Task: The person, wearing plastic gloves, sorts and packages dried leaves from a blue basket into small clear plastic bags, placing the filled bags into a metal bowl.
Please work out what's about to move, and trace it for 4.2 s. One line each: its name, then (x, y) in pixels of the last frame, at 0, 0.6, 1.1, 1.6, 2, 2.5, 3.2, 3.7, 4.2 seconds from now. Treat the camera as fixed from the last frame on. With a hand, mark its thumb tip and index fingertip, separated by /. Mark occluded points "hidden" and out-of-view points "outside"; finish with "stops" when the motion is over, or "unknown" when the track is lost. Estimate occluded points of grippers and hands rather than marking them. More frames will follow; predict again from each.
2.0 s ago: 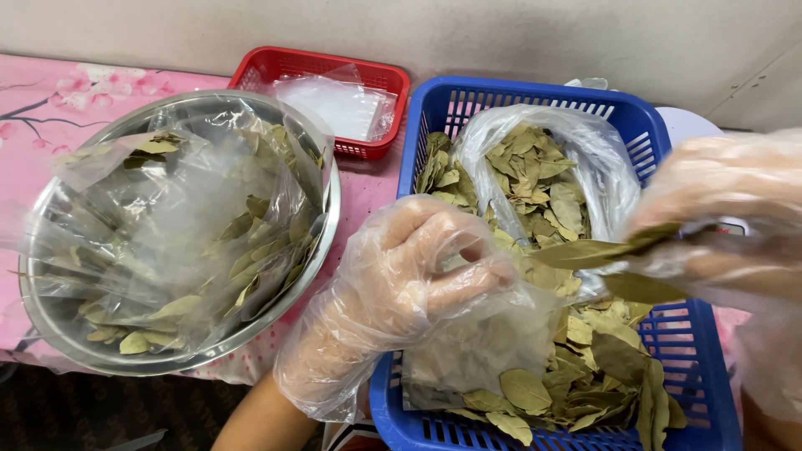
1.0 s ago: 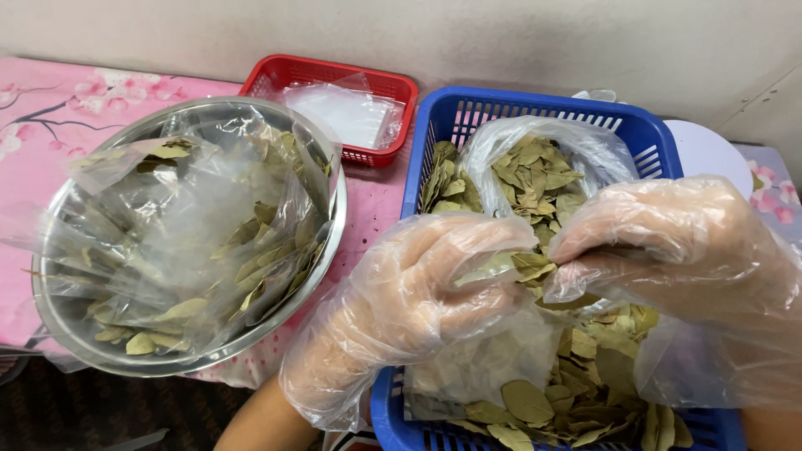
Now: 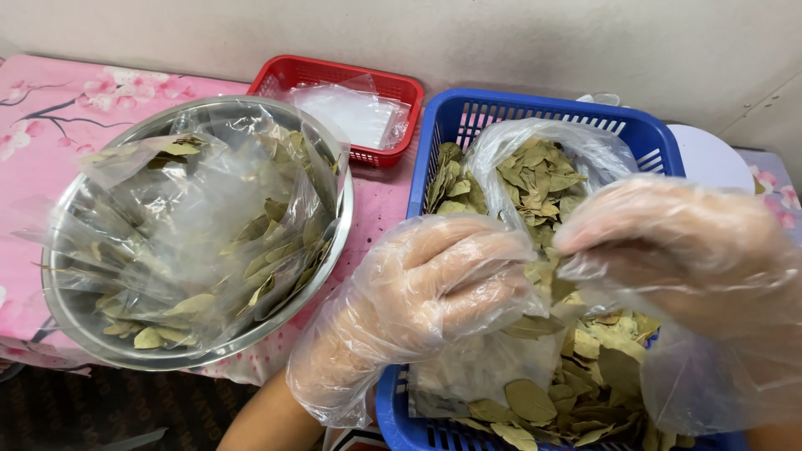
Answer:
small clear plastic bag: (529, 303) (528, 305) (539, 294) (543, 297) (539, 300) (534, 297) (546, 300) (530, 285) (520, 283)
bunch of dried bay leaves: (545, 294) (537, 309) (536, 309) (537, 316) (535, 318) (531, 319) (546, 319) (528, 305) (526, 297)
dried bay leaf: (622, 371) (622, 371) (626, 369) (628, 367) (630, 366) (616, 332) (582, 243) (532, 249) (527, 243)
left hand: (519, 288)/(520, 280) (516, 285)/(526, 279) (514, 268)/(520, 263) (513, 270)/(517, 266) (512, 270)/(517, 266) (514, 271)/(521, 267) (526, 279)/(524, 266) (511, 246)/(508, 239) (506, 242)/(495, 224)
right hand: (602, 281)/(563, 245) (574, 293)/(553, 265) (603, 378)/(604, 319) (621, 364)/(628, 359) (617, 357)/(611, 358) (599, 349)/(585, 337) (610, 205)/(611, 207) (599, 198)/(573, 177) (553, 272)/(558, 278)

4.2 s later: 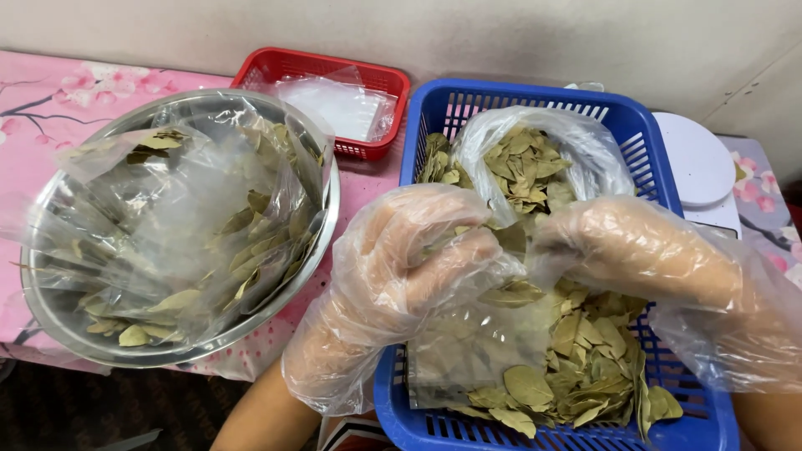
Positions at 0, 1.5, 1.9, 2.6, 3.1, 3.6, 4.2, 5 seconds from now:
small clear plastic bag: (508, 278) (505, 290) (504, 291) (507, 290) (505, 290) (507, 293) (504, 299) (502, 304)
bunch of dried bay leaves: (511, 292) (501, 302) (507, 304) (509, 301) (508, 300) (509, 303) (509, 311) (508, 316)
bunch of dried bay leaves: hidden hidden hidden (558, 230) (573, 210) (598, 201) (555, 240) (539, 248)
left hand: (491, 238)/(479, 220) (494, 250)/(489, 236) (490, 249)/(480, 220) (490, 242)/(487, 232) (498, 245)/(491, 238) (496, 248)/(495, 242) (504, 260)/(493, 247) (498, 257)/(496, 248)
right hand: (541, 267)/(546, 272) (567, 252)/(536, 243) (556, 319)/(542, 250) (557, 226)/(552, 234) (590, 213)/(593, 206) (627, 195)/(633, 176) (589, 234)/(571, 213) (561, 244)/(552, 234)

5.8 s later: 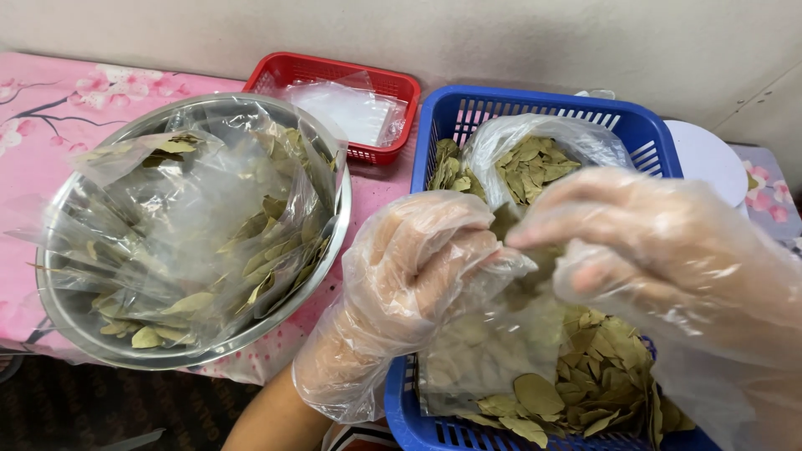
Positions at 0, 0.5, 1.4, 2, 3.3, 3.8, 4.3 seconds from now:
small clear plastic bag: (511, 282) (518, 249) (494, 263) (487, 272) (504, 295) (243, 243) (221, 237)
bunch of dried bay leaves: (524, 276) (531, 243) (498, 263) (481, 282) (498, 303) (271, 266) (234, 240)
left hand: (488, 240)/(483, 224) (485, 263)/(462, 161) (476, 219)/(499, 217) (473, 222)/(502, 217) (496, 268)/(504, 255) (243, 232)/(222, 251) (248, 275)/(224, 300)
right hand: (552, 272)/(527, 264) (591, 218)/(568, 213) (543, 270)/(527, 218) (521, 298)/(490, 254) (562, 270)/(539, 216) (537, 245)/(518, 217) (537, 234)/(527, 220)

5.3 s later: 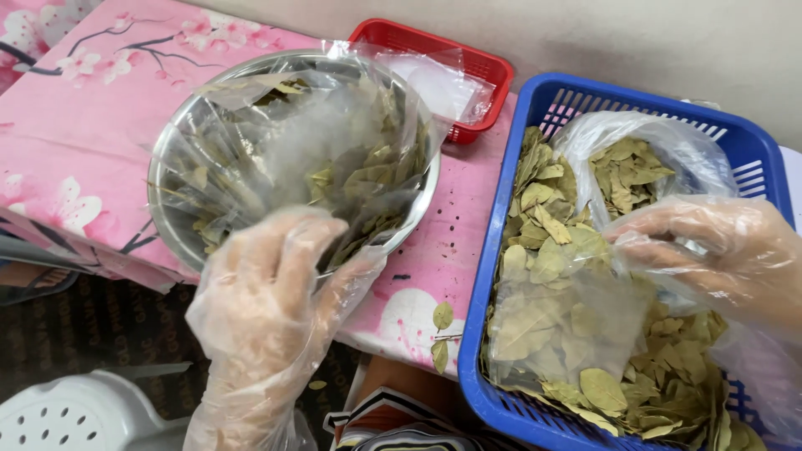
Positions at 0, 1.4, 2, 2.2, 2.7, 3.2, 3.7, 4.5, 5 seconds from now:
small clear plastic bag: (566, 328) (555, 332) (703, 283) (677, 304) (623, 294) (616, 305) (633, 311) (631, 315) (630, 317)
left hand: (375, 254)/(332, 222) (513, 305)/(483, 201) (602, 269)/(599, 218) (625, 260)/(615, 204) (622, 258)/(603, 255) (642, 261)/(646, 224) (627, 256)/(626, 253) (653, 298)/(660, 267) (668, 277)/(690, 269)
right hand: (635, 256)/(617, 238) (601, 339)/(633, 320) (741, 217)/(734, 205) (670, 252)/(677, 239) (656, 272)/(633, 260) (662, 313)/(744, 284) (694, 283)/(669, 267) (691, 348)/(777, 300) (663, 360)/(758, 299)

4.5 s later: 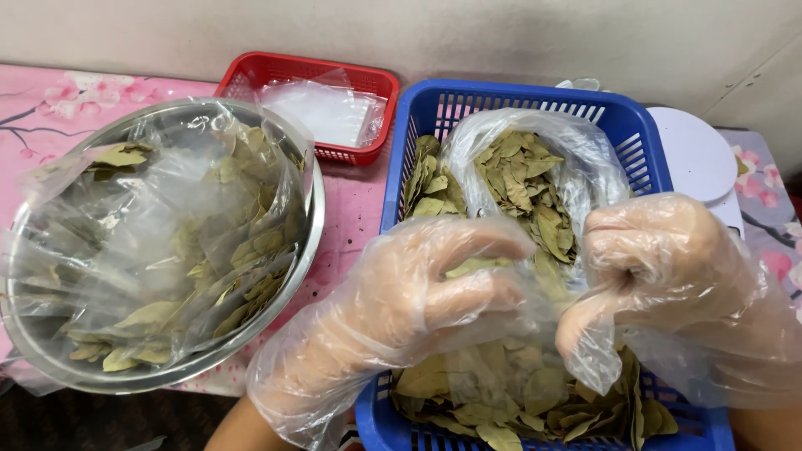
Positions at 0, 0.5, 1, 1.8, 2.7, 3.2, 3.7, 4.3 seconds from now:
small clear plastic bag: (508, 332) (508, 333) (533, 330) (517, 335) (524, 321) (519, 329) (555, 327) (564, 326)
small clear plastic bag: hidden hidden (531, 352) (499, 342) (504, 337) (486, 350) (472, 384) (472, 384)
left hand: (521, 312)/(519, 281) (528, 290)/(537, 283) (523, 268)/(508, 258) (529, 286)/(511, 274) (517, 254)/(509, 230) (511, 258)/(518, 269) (540, 337)/(543, 321) (522, 330)/(516, 305)
right hand: (572, 352)/(642, 285) (556, 364)/(629, 284) (580, 315)/(563, 248) (609, 246)/(519, 269) (593, 256)/(563, 261) (566, 326)/(554, 304) (558, 294)/(552, 265) (609, 301)/(607, 294)

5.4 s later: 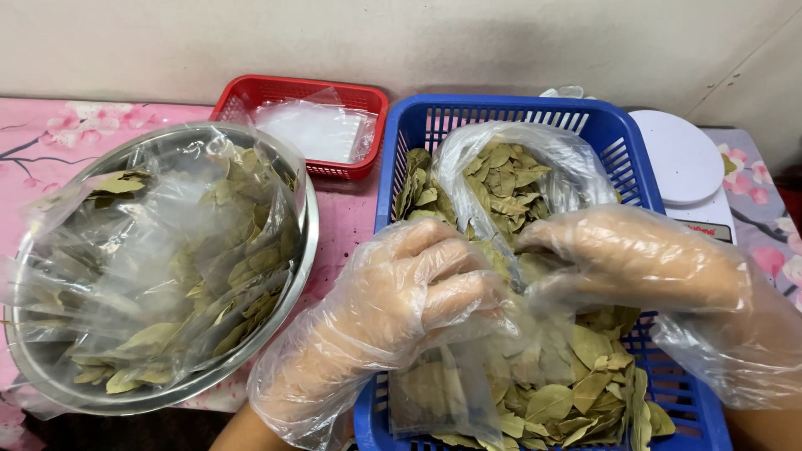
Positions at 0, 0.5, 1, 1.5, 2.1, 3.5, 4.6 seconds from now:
small clear plastic bag: (526, 326) (531, 323) (532, 322) (532, 322) (530, 310) (537, 331) (528, 326)
bunch of dried bay leaves: hidden (507, 175) (505, 174) (531, 170) (556, 211) (555, 311) (528, 317)
left hand: (497, 303)/(489, 292) (491, 293)/(497, 296) (488, 290)/(496, 296) (494, 287)/(496, 298) (487, 266)/(495, 286) (497, 289)/(484, 301) (489, 272)/(485, 269)
right hand: (535, 304)/(532, 264) (491, 205)/(496, 157) (489, 190)/(474, 159) (545, 166)/(531, 118) (582, 218)/(588, 176) (605, 315)/(557, 299) (570, 285)/(554, 222)

